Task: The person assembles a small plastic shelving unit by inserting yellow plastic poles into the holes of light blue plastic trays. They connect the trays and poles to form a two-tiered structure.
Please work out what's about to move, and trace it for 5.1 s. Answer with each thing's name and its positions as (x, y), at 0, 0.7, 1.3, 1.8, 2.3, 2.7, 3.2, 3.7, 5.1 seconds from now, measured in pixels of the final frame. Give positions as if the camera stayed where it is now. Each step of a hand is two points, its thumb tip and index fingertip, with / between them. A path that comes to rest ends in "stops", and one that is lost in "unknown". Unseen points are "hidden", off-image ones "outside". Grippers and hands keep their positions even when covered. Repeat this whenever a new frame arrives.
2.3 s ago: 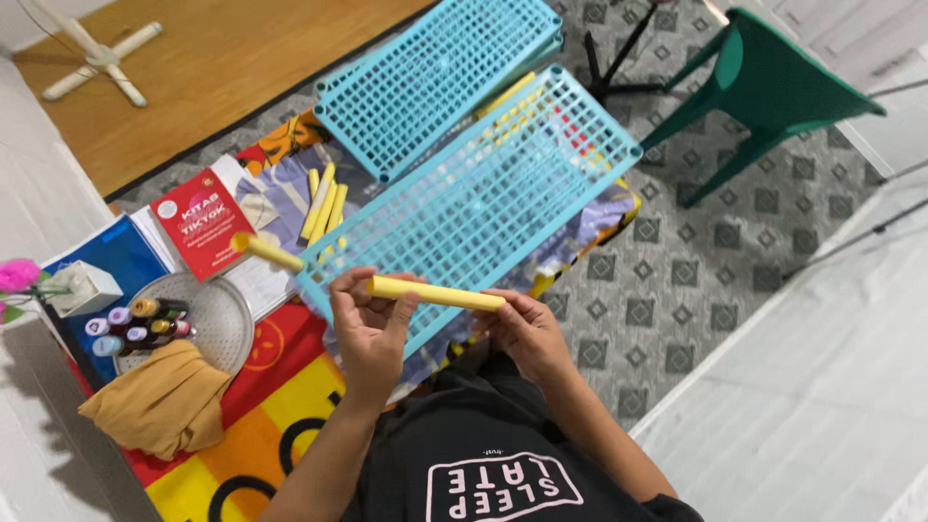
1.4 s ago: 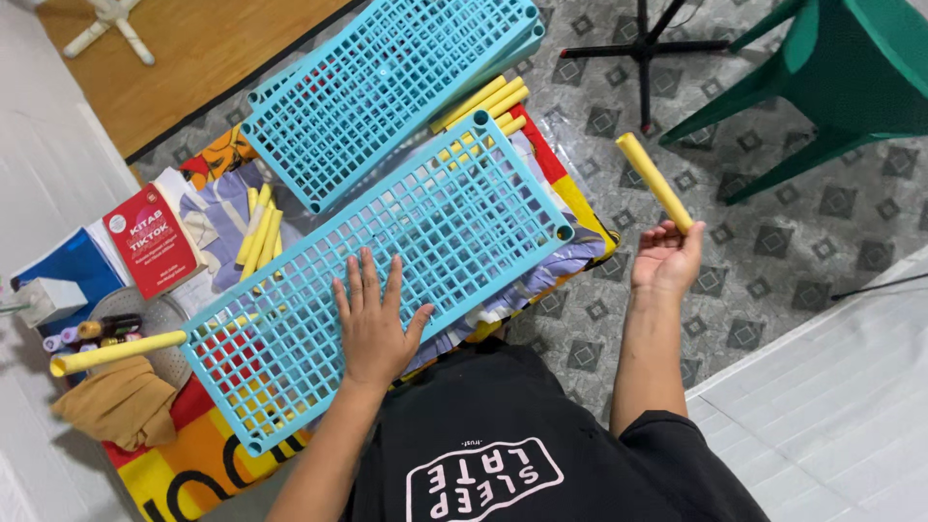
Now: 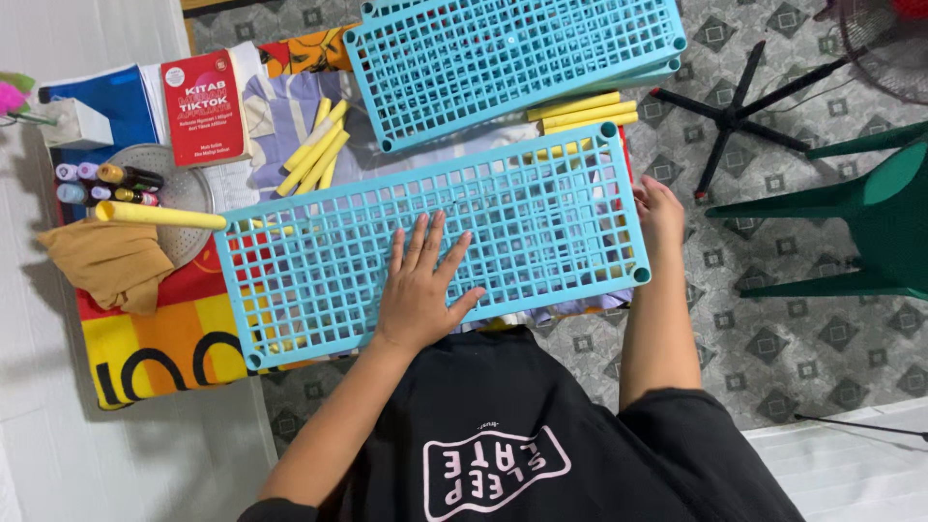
yellow plastic pole: (162, 216) (162, 216) (162, 216) (162, 216) (188, 193) (211, 187) (200, 186) (190, 182) (187, 185)
left hand: (483, 292)/(467, 233) (444, 279)/(444, 248) (291, 292)/(285, 275) (240, 276)/(248, 273) (208, 237)/(226, 169) (223, 168)/(245, 178) (205, 147)/(218, 185) (205, 146)/(204, 178) (189, 189)/(185, 161)
right hand: (652, 183)/(644, 179) (727, 236)/(762, 215) (294, 200)/(268, 147) (295, 206)/(294, 172) (247, 215)/(238, 167) (246, 231)/(261, 179) (252, 222)/(259, 179) (242, 218)/(256, 177) (238, 217)/(260, 170)

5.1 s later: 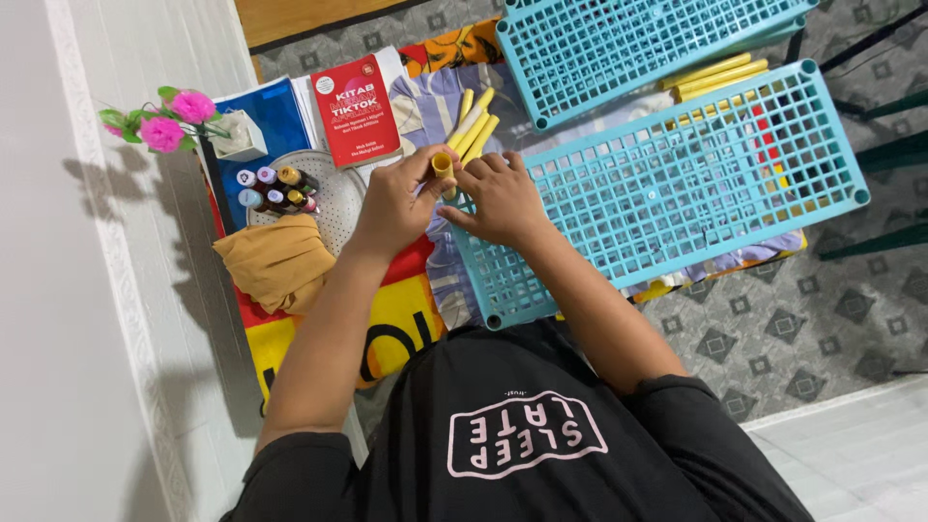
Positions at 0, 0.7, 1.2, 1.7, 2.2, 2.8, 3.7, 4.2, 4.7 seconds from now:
left hand: (455, 179)/(453, 152) (495, 263)/(488, 244) (542, 280)/(536, 227) (539, 261)/(538, 215) (545, 274)/(534, 227) (550, 267)/(545, 215) (549, 272)/(541, 218) (437, 211)/(420, 181) (485, 150)/(463, 183)
right hand: (441, 214)/(456, 168) (445, 204)/(446, 155) (416, 161)/(456, 177) (421, 167)/(442, 168) (439, 194)/(467, 189) (437, 138)/(445, 160) (434, 138)/(453, 169) (475, 240)/(495, 159) (465, 266)/(489, 199)

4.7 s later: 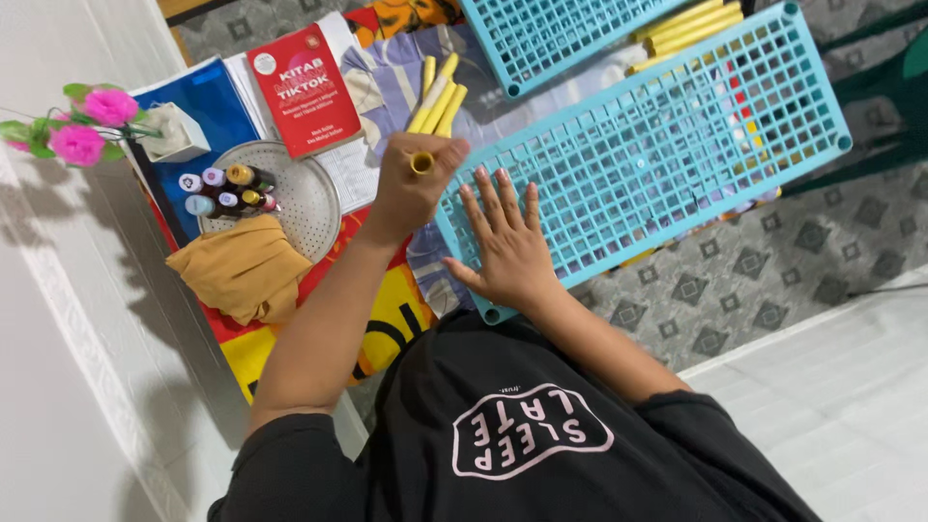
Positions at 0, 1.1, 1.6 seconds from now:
left hand: (463, 138)/(440, 175) (447, 152)/(428, 138) (451, 141)/(413, 181)

